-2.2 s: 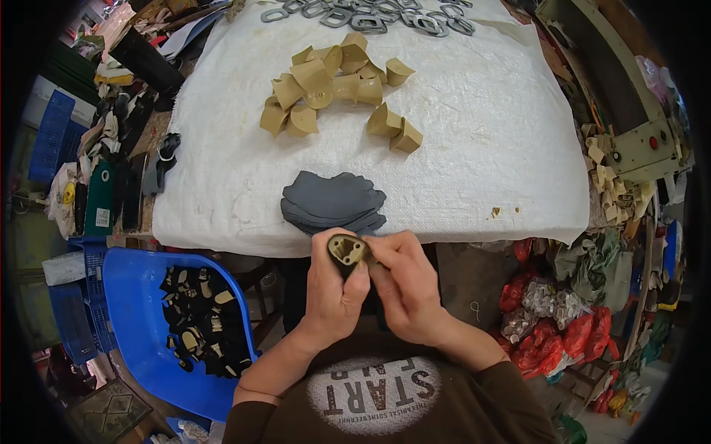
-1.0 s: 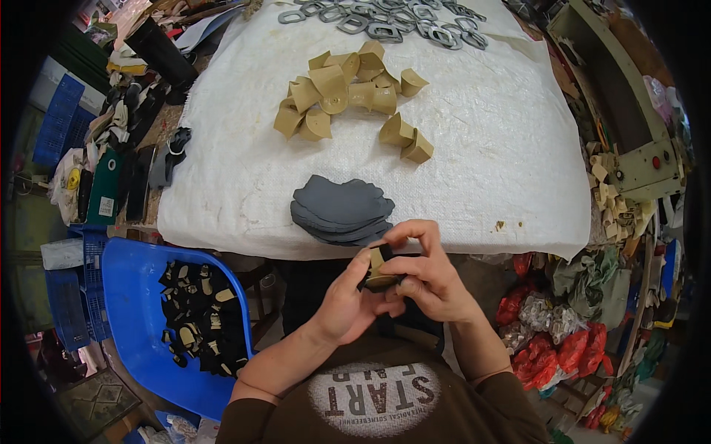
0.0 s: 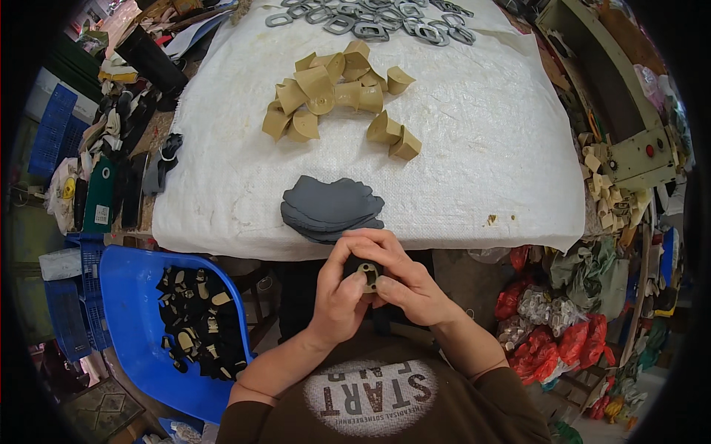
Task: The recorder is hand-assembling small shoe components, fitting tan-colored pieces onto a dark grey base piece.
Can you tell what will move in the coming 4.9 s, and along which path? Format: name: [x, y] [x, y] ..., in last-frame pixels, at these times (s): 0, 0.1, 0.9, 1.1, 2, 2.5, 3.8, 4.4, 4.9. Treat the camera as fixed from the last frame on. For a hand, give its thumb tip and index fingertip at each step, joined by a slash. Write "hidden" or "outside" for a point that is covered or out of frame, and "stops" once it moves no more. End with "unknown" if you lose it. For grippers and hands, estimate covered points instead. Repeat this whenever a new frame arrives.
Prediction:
tan shoe heel with black cover: [366, 274] [367, 278] [372, 275] [347, 251] [382, 287] [373, 270] hidden hidden hidden
tan shoe heel: [405, 144] [405, 144] [405, 144] [405, 144] [405, 144] [405, 144] [405, 144] [405, 144] [424, 142]
dark grey fabric heel cover: [332, 199] [332, 199] [332, 199] [332, 199] [332, 199] [332, 199] [316, 195] [339, 220] [341, 226]
left hand: [361, 278]/[375, 253] [363, 280]/[373, 254] [373, 294]/[382, 245] [374, 264]/[336, 213] [377, 290]/[386, 248] [353, 262]/[374, 241] [324, 231]/[327, 220] [334, 224]/[347, 203] [323, 230]/[351, 216]
right hand: [374, 293]/[350, 251] [376, 287]/[353, 260] [379, 267]/[358, 256] [377, 278]/[386, 224] [387, 255]/[372, 257] [408, 257]/[359, 246] [341, 203]/[345, 200] [368, 234]/[372, 223] [425, 166]/[412, 146]

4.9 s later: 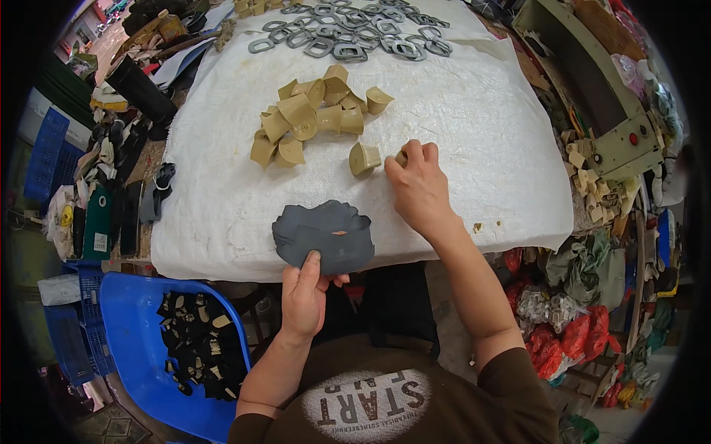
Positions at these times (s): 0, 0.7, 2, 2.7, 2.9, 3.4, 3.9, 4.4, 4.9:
tan shoe heel: [403, 159] [389, 201] [353, 280] [359, 269] [357, 281] [368, 277] [355, 292] [323, 270] [337, 275]
dark grey fabric heel cover: [328, 248] [322, 255] [323, 273] [355, 261] [352, 279] [372, 278] [357, 291] [334, 264] [342, 269]
left hand: [311, 252]/[337, 236] [297, 256]/[325, 235] [317, 283]/[334, 246] [363, 290]/[336, 240] [337, 273]/[360, 256] [338, 285]/[338, 262] [367, 306]/[348, 303] [327, 277]/[333, 258] [346, 284]/[345, 269]
right hand: [406, 182]/[392, 164] [396, 210]/[381, 177] [352, 300]/[359, 258] [363, 284]/[366, 260] [355, 304]/[358, 265] [358, 303]/[368, 262] [352, 322]/[352, 277] [365, 331]/[366, 273] [360, 280]/[359, 275]

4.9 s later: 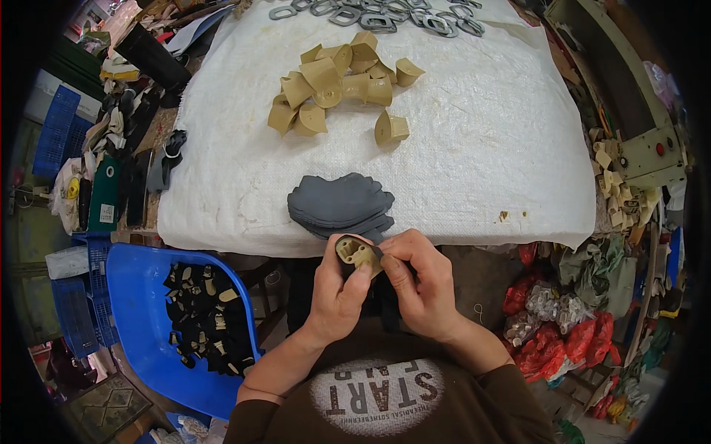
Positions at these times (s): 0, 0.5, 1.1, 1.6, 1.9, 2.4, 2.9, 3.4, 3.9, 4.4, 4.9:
tan shoe heel: [358, 255] [359, 255] [374, 260] [376, 266] [382, 267] [367, 266] [392, 289] [372, 266] [377, 254] [377, 259] [388, 288]
dark grey fabric heel cover: [364, 250] [367, 251] [374, 255] [378, 254] [382, 264] [365, 262] [389, 287] [372, 266] [378, 252] [375, 249] [381, 280]
left hand: [366, 265]/[366, 249] [353, 263]/[363, 223] [366, 259]/[383, 230] [359, 248]/[390, 264] [371, 277]/[391, 247] [363, 272]/[375, 243] [398, 308]/[405, 254] [364, 250]/[383, 237] [391, 258]/[369, 212] [377, 269]/[378, 222] [378, 289]/[391, 248]
right hand: [382, 262]/[382, 257] [392, 273]/[391, 245] [382, 262]/[377, 221] [381, 284]/[378, 265] [383, 296]/[367, 247] [375, 278]/[350, 247] [382, 266]/[380, 277] [386, 259]/[359, 239] [368, 272]/[379, 219] [388, 271]/[374, 227] [387, 267]/[370, 272]

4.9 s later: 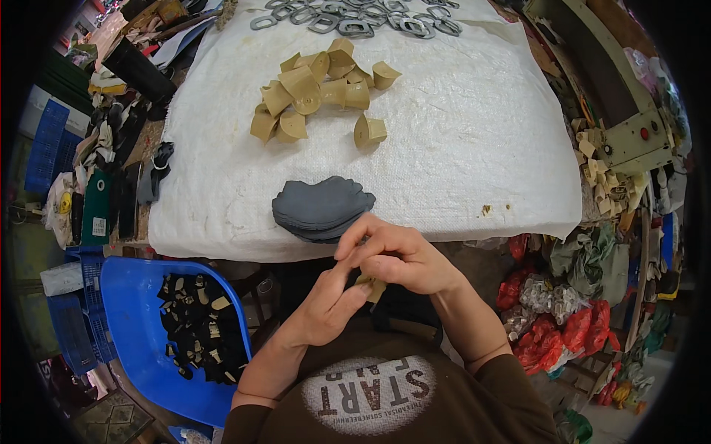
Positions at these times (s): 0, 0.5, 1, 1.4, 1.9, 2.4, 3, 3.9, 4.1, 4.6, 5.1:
tan shoe heel: [372, 285] [358, 267] [275, 274] hidden hidden hidden hidden hidden hidden hidden hidden
tan shoe heel: [369, 131] [369, 131] [369, 131] [369, 131] [369, 131] [369, 131] [385, 138] [357, 270] [356, 266] [360, 250] [362, 243]
dark grey fabric heel cover: [364, 277] [358, 256] [272, 267] hidden hidden hidden hidden hidden hidden hidden hidden
dark grey fabric heel cover: [322, 200] [322, 200] [322, 200] [315, 203] [309, 197] [333, 203] [315, 224] [325, 248] [325, 250] [341, 244] [355, 241]
left hand: [363, 287]/[373, 247] [341, 258]/[360, 234] [262, 275]/[269, 246] [173, 325]/[153, 318] [309, 233]/[312, 220] [327, 237]/[321, 215] [293, 226]/[320, 204] [324, 261]/[346, 224] [325, 262]/[346, 225] [320, 255]/[338, 227] [357, 260]/[349, 219]
right hand: [369, 265]/[353, 271] [374, 252]/[341, 240] [352, 241]/[346, 219] [330, 219]/[328, 201] [328, 206]/[330, 201] [371, 209]/[375, 201] [386, 146]/[398, 129] [368, 283]/[372, 245] [368, 280]/[369, 243] [380, 268]/[369, 233] [382, 262]/[368, 234]

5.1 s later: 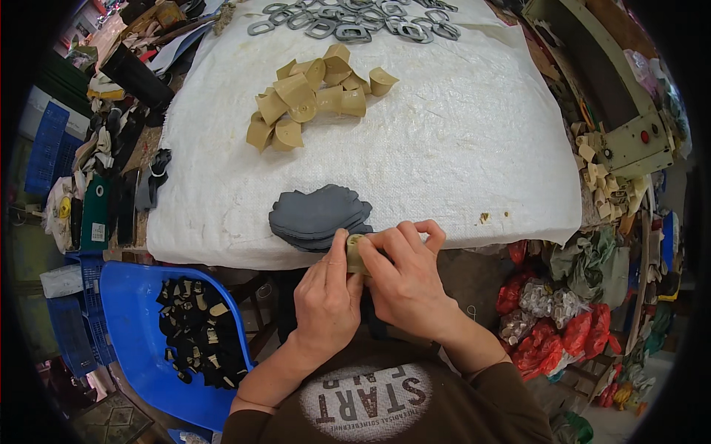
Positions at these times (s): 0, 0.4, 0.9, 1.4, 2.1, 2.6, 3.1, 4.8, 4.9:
tan shoe heel: [357, 254] [358, 277] [369, 265] [364, 283] [326, 268] [332, 268] [346, 278] stops
dark grey fabric heel cover: [351, 251] [360, 276] [375, 266] [370, 282] [343, 254] [340, 261] [357, 269] [340, 272] [344, 274]
left hand: [353, 270]/[344, 229] [346, 273]/[366, 258] [347, 288]/[346, 261] [370, 302]/[351, 294] [334, 276]/[339, 253] [350, 274]/[338, 255] [336, 280]/[348, 239] [341, 276]/[352, 247] [342, 281]/[351, 256]
right hand: [378, 271]/[363, 244] [371, 294]/[359, 263] [371, 289]/[367, 253] [368, 304]/[359, 271] [365, 312]/[372, 263] [359, 286]/[355, 265] [371, 289]/[366, 253] [356, 298]/[335, 253] [353, 294]/[331, 260]

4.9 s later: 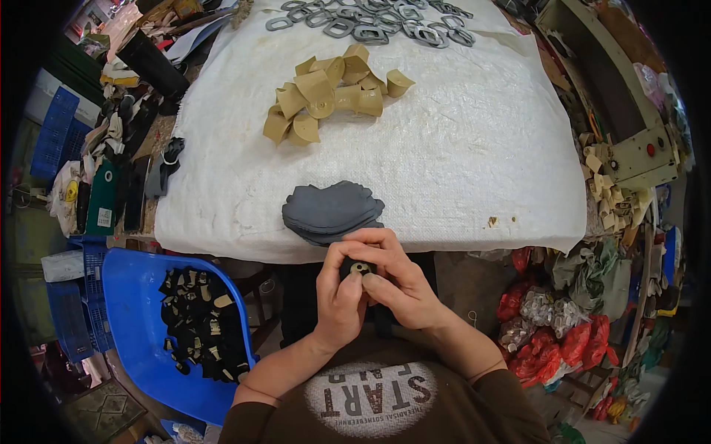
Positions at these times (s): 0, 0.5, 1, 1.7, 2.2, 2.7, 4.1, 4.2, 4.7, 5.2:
tan shoe heel: [359, 273] [384, 296] [352, 255] [361, 265] [381, 289] [366, 276] hidden hidden hidden hidden
dark grey fabric heel cover: [355, 269] [381, 293] [352, 252] [359, 254] [374, 280] [364, 264] hidden hidden hidden hidden
dark grey fabric heel cover: [332, 204] [332, 204] [332, 204] [332, 204] [332, 204] [332, 204] [374, 163] [356, 172] [330, 199] [318, 210]
left hand: [354, 276]/[363, 251] [387, 316]/[395, 263] [372, 271]/[344, 214] [359, 271]/[363, 232] [381, 290]/[386, 246] [350, 263]/[364, 240] [326, 233]/[329, 224] [325, 234]/[325, 227] [326, 245]/[327, 237] [334, 230]/[342, 228]
right hand: [364, 289]/[344, 254] [373, 273]/[376, 286] [380, 280]/[385, 230] [377, 268]/[372, 236] [381, 277]/[369, 274] [371, 273]/[354, 242] [389, 181]/[385, 183] [380, 192]/[379, 191] [352, 201]/[350, 200] [359, 222]/[359, 207]

